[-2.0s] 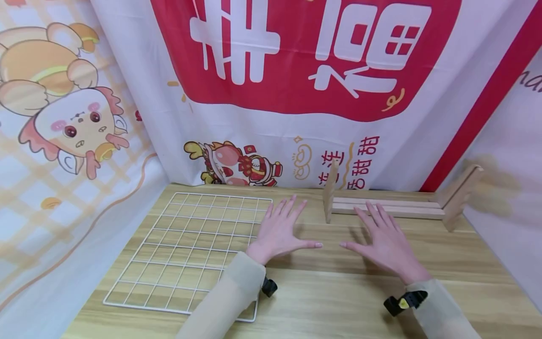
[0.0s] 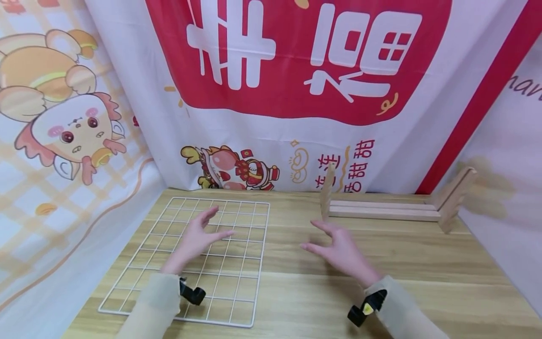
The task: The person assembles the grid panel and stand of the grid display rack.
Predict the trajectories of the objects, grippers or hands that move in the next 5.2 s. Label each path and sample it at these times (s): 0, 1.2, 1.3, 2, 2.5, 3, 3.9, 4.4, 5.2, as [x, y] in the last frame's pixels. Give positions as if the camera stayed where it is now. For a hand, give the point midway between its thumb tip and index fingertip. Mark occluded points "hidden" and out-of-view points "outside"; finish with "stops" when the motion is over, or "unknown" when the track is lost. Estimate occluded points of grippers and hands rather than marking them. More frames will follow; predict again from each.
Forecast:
white wire grid panel: [200, 250] [200, 250] [200, 250] [200, 250] [212, 251] [230, 251] [230, 252] [231, 252] [230, 237]
left hand: [222, 216] [167, 220] [164, 221] [157, 225] [168, 226] [180, 228] [175, 229] [171, 233] [166, 210]
right hand: [302, 231] [267, 255] [266, 256] [261, 261] [268, 256] [286, 247] [291, 241] [291, 241] [292, 229]

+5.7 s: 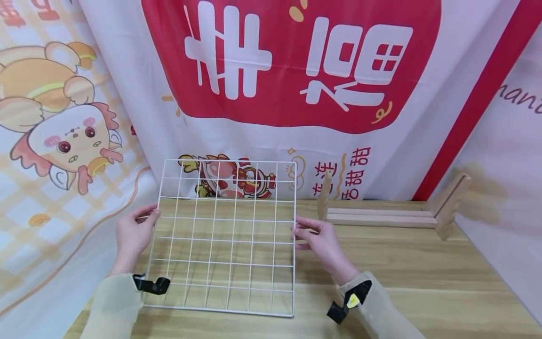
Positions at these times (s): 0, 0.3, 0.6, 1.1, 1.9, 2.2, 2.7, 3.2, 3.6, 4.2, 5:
white wire grid panel: [224, 232] [222, 226] [222, 223] [218, 216] [214, 216] stops
left hand: [154, 206] [150, 202] [145, 197] [135, 192] [126, 193] [121, 188] [158, 194] [173, 190] stops
right hand: [290, 224] [290, 220] [291, 217] [291, 215] [286, 218] [287, 218] [287, 219] [287, 220] [286, 219] [287, 219] [322, 218]

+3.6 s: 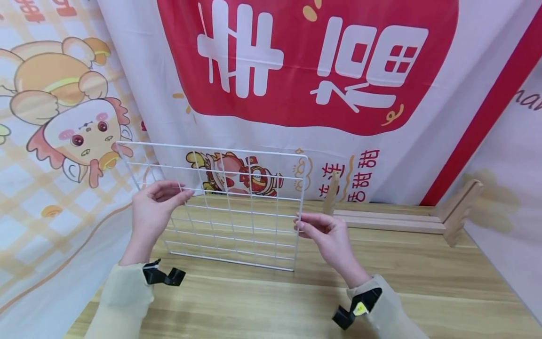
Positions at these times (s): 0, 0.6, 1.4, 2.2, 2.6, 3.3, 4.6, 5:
right hand: [294, 220] [295, 219] [330, 220] [386, 217] [425, 212] [468, 209] [468, 194] [465, 192]

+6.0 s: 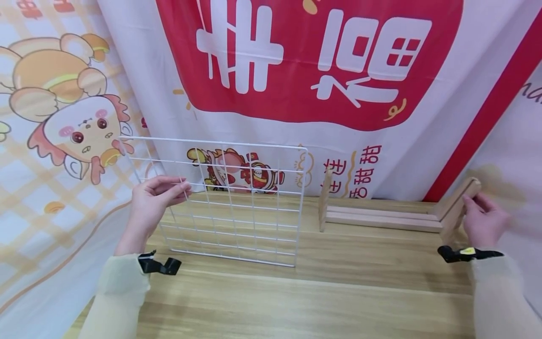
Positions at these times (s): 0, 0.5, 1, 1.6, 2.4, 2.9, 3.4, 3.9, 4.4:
wooden rack stand: [384, 218] [378, 219] [365, 220] [350, 225] [328, 231] [328, 232] [328, 231] [328, 233] [319, 232]
right hand: [463, 192] [457, 193] [442, 195] [428, 200] [407, 210] [407, 205] [402, 207] [402, 208] [392, 205]

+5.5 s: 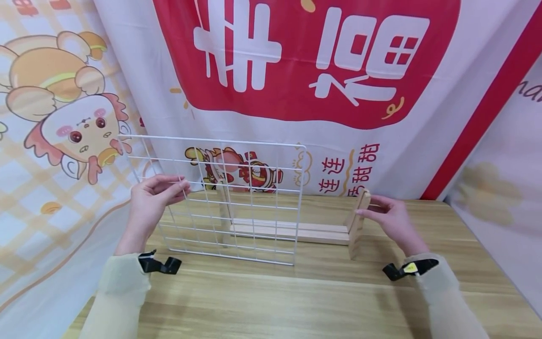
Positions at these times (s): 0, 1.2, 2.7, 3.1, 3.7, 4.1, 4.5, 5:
white wire grid panel: [222, 207] [235, 208] [261, 188] [264, 177] [274, 159] [279, 143] [281, 135] [276, 131]
wooden rack stand: [290, 231] [276, 230] stops
left hand: [181, 180] [195, 179] [222, 152] [226, 139] [235, 114] [237, 99] [236, 93] [232, 87]
right hand: [356, 202] [340, 201] stops

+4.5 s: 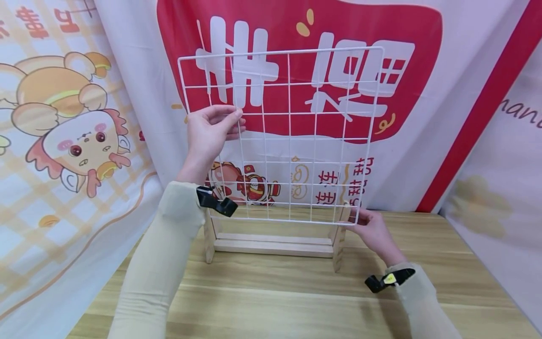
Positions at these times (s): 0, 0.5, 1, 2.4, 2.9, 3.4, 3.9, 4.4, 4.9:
white wire grid panel: [279, 148] [274, 144] [272, 141] [269, 138] [271, 143] [271, 147] [273, 150] [271, 151] [270, 154]
left hand: [236, 108] [232, 103] [230, 99] [225, 98] [229, 103] [230, 107] [231, 110] [229, 113] [230, 116]

